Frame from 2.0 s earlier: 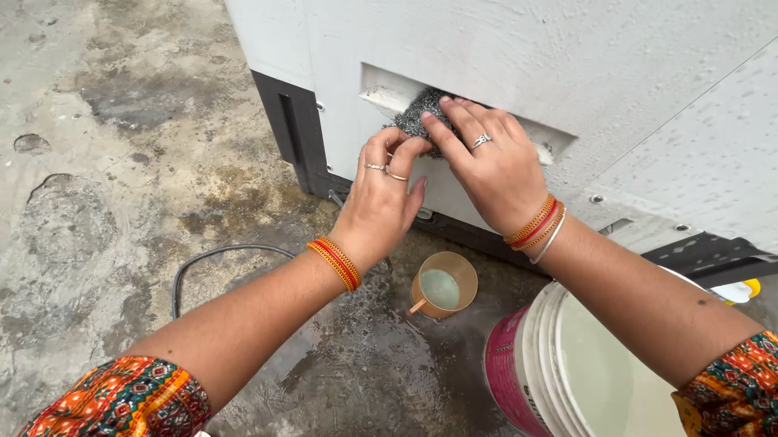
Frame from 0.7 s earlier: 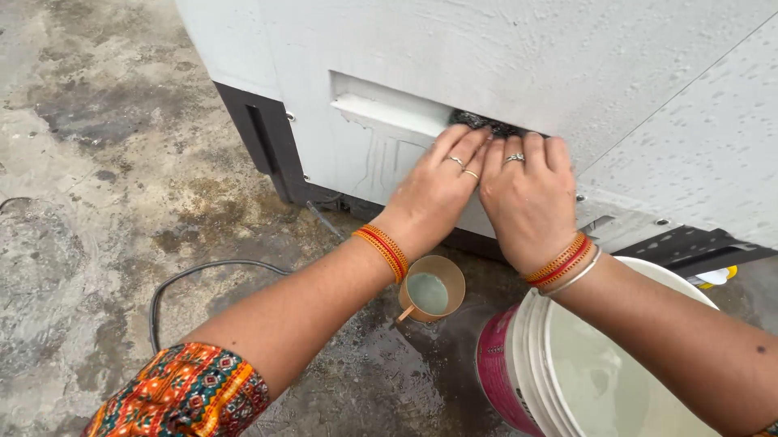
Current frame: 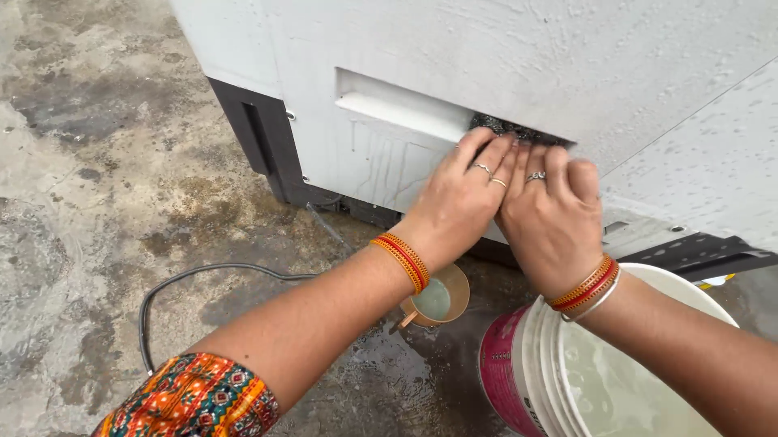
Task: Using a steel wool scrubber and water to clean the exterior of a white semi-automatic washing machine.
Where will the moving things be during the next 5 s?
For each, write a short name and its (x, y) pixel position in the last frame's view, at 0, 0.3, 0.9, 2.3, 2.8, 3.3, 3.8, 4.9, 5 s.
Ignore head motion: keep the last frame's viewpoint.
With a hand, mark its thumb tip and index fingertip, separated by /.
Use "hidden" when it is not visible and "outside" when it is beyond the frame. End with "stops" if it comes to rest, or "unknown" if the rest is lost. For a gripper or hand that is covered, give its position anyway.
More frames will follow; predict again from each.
steel wool scrubber: (511, 131) (506, 146) (511, 153) (338, 196) (264, 178) (254, 187) (244, 184) (217, 163) (271, 187)
left hand: (492, 185)/(511, 147) (467, 167)/(497, 131) (491, 174)/(506, 156) (373, 239)/(343, 202) (320, 211)/(270, 173) (308, 213)/(271, 178) (278, 191)/(263, 172) (276, 177)/(223, 153) (305, 209)/(274, 181)
right hand: (523, 186)/(526, 140) (519, 193)/(531, 143) (520, 199)/(515, 158) (365, 225)/(350, 207) (290, 202)/(274, 184) (273, 206)/(271, 195) (262, 200)/(264, 193) (258, 186)/(232, 165) (294, 209)/(286, 194)

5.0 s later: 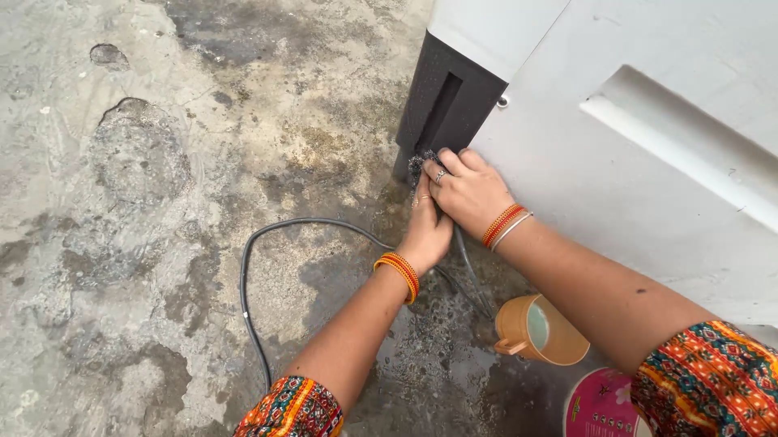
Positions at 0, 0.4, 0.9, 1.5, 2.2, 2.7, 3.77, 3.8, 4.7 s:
steel wool scrubber: (423, 166) (459, 156) (527, 177) (630, 192) (653, 284) outside (618, 123) (616, 124) (729, 288)
white and pink plastic bucket: (605, 408) (605, 408) (605, 408) (605, 408) (605, 408) (605, 408) (605, 408) (605, 408) outside
left hand: (448, 198)/(420, 160) (487, 202)/(465, 155) (534, 233)/(536, 183) (591, 233)/(629, 199) (618, 290)/(653, 282) (726, 278)/outside (579, 167)/(615, 132) (579, 169)/(615, 132) (682, 276)/(765, 288)
right hand: (445, 195)/(439, 178) (492, 200)/(475, 173) (562, 239)/(545, 207) (675, 231)/(651, 206) (692, 318)/(674, 298) outside (599, 189)/(633, 138) (596, 187)/(629, 137) (663, 420)/(688, 423)

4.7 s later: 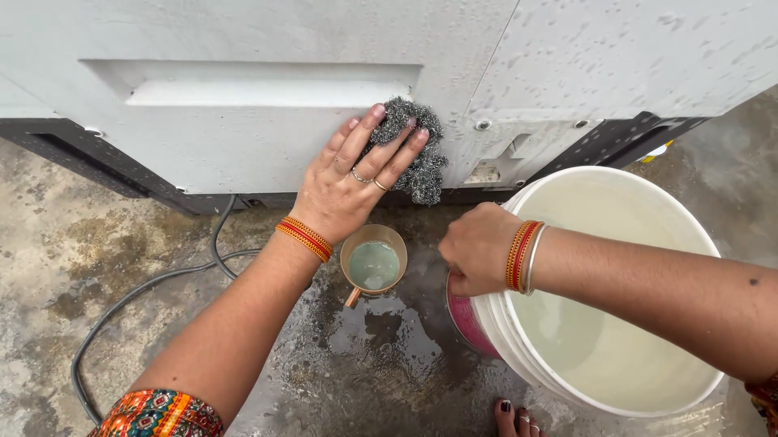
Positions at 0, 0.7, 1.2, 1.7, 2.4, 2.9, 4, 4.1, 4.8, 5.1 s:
steel wool scrubber: (411, 148) (438, 185) (414, 180) (436, 179) (454, 149) (555, 105) (564, 177) (549, 185) (627, 142) (567, 173)
white and pink plastic bucket: (586, 291) (709, 323) (719, 279) stops
left hand: (381, 159)/(424, 133) (414, 203)/(439, 188) (395, 192)/(405, 175) (425, 204)/(437, 185) (442, 197)/(443, 145) (548, 146)/(572, 107) (562, 203)/(580, 177) (550, 217)/(567, 190) (631, 190)/(642, 165) (561, 210)/(578, 184)
right hand: (455, 284)/(478, 271) (638, 280)/(644, 263) (418, 211)/(427, 172) (456, 193)/(448, 179) (470, 171)/(460, 151) (558, 145)/(563, 128) (572, 183)/(579, 174) (559, 197)/(563, 188) (601, 159)/(606, 166) (560, 187)/(570, 183)

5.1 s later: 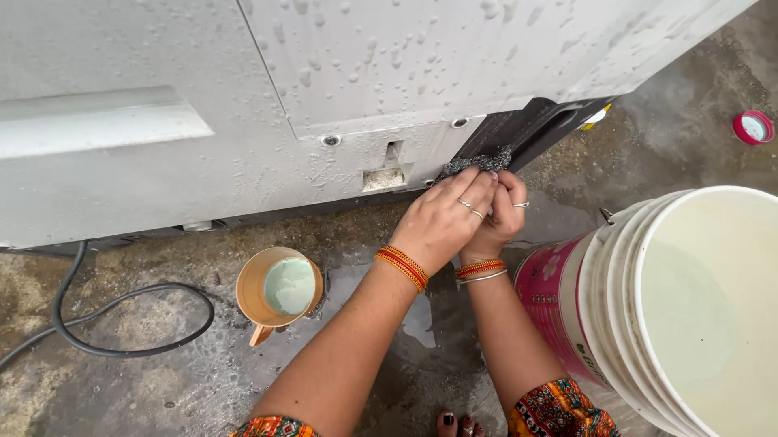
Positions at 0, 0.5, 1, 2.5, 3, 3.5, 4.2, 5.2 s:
steel wool scrubber: (479, 168) (538, 143) (525, 147) (493, 194) (449, 207) (346, 220) (464, 201) (490, 194)
left hand: (474, 213)/(488, 181) (528, 185)/(547, 127) (498, 196)/(503, 133) (418, 240)/(407, 223) (436, 217)/(421, 202) (342, 235)/(318, 225) (455, 216)/(450, 207) (449, 235)/(433, 210)
right hand: (477, 183)/(486, 177) (546, 151)/(567, 139) (547, 141)/(555, 134) (497, 190)/(505, 192) (449, 215)/(446, 210) (341, 223)/(349, 228) (467, 210)/(476, 204) (496, 196)/(508, 192)

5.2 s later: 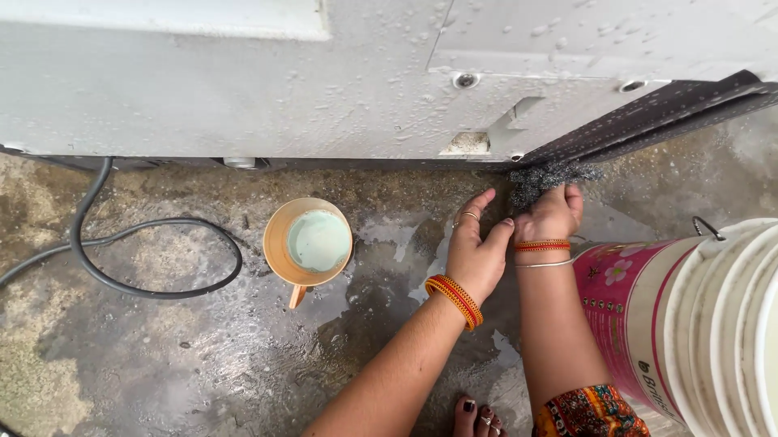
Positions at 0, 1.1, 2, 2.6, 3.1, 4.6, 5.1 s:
steel wool scrubber: (547, 180) (304, 160) (341, 158) (421, 158) (431, 164) (499, 211) outside
orange plastic mug: (308, 243) (326, 282) (348, 325) stops
left hand: (510, 220)/(494, 188) (287, 287)/(278, 251) (314, 176)/(300, 155) (419, 186)/(367, 153) (451, 188)/(421, 181) (471, 162)/(460, 163) outside
right hand: (555, 183)/(569, 181) (310, 155)/(320, 151) (367, 145)/(347, 151) (433, 164)/(440, 157) (446, 174)/(462, 165) outside outside

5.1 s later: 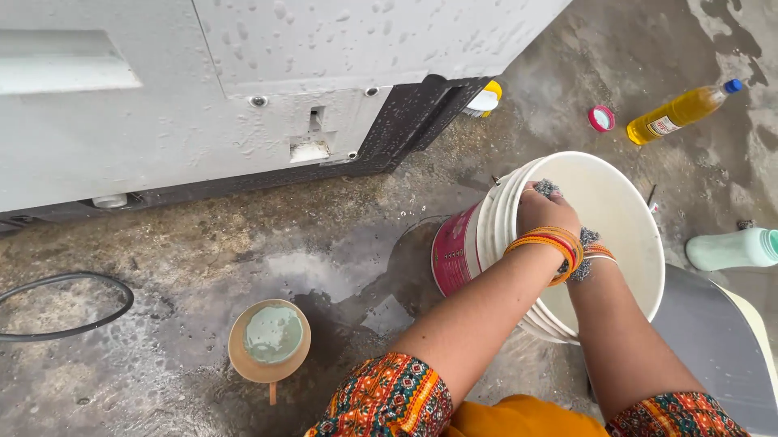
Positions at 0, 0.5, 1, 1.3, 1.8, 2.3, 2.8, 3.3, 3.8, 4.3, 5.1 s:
steel wool scrubber: (571, 237) (515, 141) (348, 167) (300, 153) (290, 142) (295, 153) (295, 189) (298, 192) (305, 188) (299, 169) (283, 194)
left hand: (567, 190)/(546, 180) (466, 87)/(465, 78) (305, 149)/(316, 145) (278, 162)/(286, 164) (285, 155)/(283, 157) (279, 173)/(293, 176) (276, 174)/(296, 173) (285, 178)/(300, 179) (278, 177)/(291, 170) (285, 155)/(287, 155) (250, 172)/(272, 176)
right hand: (565, 194)/(550, 197) (557, 34)/(565, 84) (336, 197)/(339, 164) (305, 183)/(297, 162) (301, 172)/(289, 147) (287, 198)/(271, 165) (290, 208)/(281, 151) (310, 209)/(309, 139) (308, 217)/(288, 145) (278, 187)/(275, 160) (256, 219)/(254, 181)

